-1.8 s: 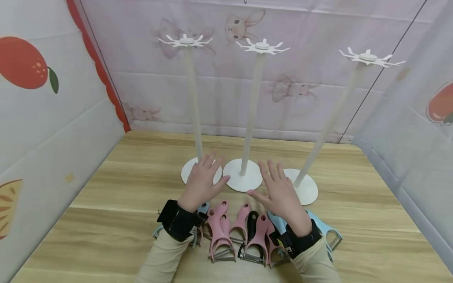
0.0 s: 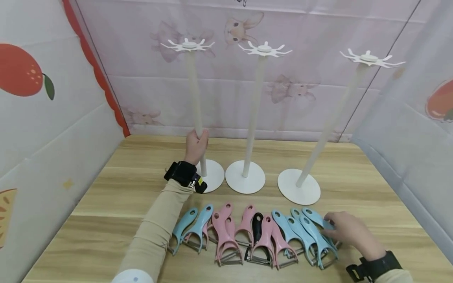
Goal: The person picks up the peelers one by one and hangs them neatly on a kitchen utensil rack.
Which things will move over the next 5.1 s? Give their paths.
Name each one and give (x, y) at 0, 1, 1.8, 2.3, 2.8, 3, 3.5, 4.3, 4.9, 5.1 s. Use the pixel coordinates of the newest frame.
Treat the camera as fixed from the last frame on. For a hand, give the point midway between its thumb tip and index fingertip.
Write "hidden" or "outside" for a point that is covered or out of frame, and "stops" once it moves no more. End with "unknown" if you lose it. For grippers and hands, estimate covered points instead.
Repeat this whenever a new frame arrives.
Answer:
light blue peeler: (321, 222) (266, 166) (217, 89) (208, 65) (204, 67) stops
right hand: (319, 227) (262, 168) (213, 91) (206, 65) (204, 70) (207, 78) (217, 101) (269, 163) (301, 216) (303, 224)

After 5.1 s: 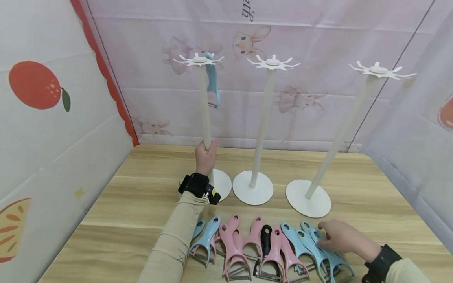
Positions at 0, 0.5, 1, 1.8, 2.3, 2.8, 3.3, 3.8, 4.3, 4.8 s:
light blue peeler: (333, 256) (332, 249) (322, 225) (254, 168) (235, 127) (224, 93) (218, 79) stops
right hand: (313, 236) (312, 238) (306, 211) (251, 155) (236, 110) (225, 78) (217, 61) (213, 67) (219, 84) (229, 107)

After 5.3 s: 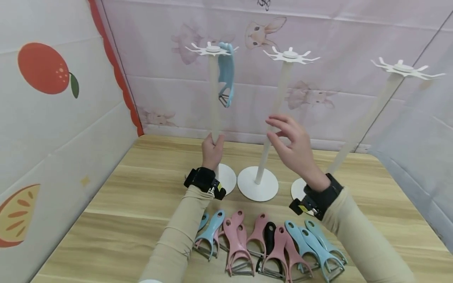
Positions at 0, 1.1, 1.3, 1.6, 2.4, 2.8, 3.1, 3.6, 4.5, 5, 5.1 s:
light blue peeler: (322, 239) (322, 239) (320, 235) (321, 234) (327, 215) (312, 194) (294, 174) (272, 145) (247, 82) (228, 75) (228, 76)

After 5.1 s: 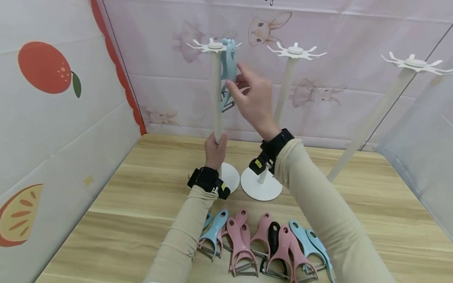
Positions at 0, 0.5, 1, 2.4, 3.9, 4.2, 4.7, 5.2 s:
light blue peeler: (320, 248) (320, 248) (320, 248) (320, 248) (330, 251) (330, 241) (304, 205) (287, 179)
right hand: (228, 71) (229, 86) (240, 113) (295, 180) (320, 248) (318, 236) (297, 200) (280, 172)

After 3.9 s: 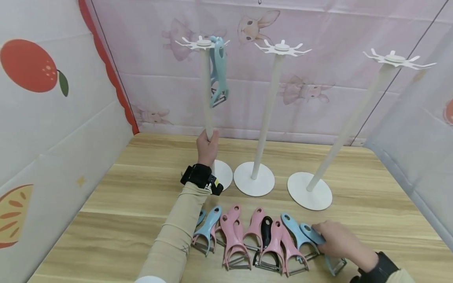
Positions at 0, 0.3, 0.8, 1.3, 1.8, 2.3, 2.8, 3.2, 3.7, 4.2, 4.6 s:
light blue peeler: (319, 241) (318, 232) (293, 197) (273, 172) (258, 149) (235, 110) (217, 79) (209, 72) stops
right hand: (311, 240) (308, 228) (287, 194) (269, 166) (256, 145) (232, 106) (215, 74) (206, 65) (209, 79) (222, 103) (236, 123)

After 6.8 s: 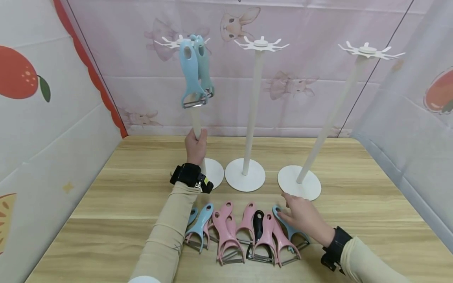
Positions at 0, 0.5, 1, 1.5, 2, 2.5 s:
light blue peeler: (289, 226) (287, 221) (287, 217) (281, 196) (255, 162) (229, 111)
right hand: (276, 203) (279, 215) (280, 215) (274, 194) (249, 155) (227, 103)

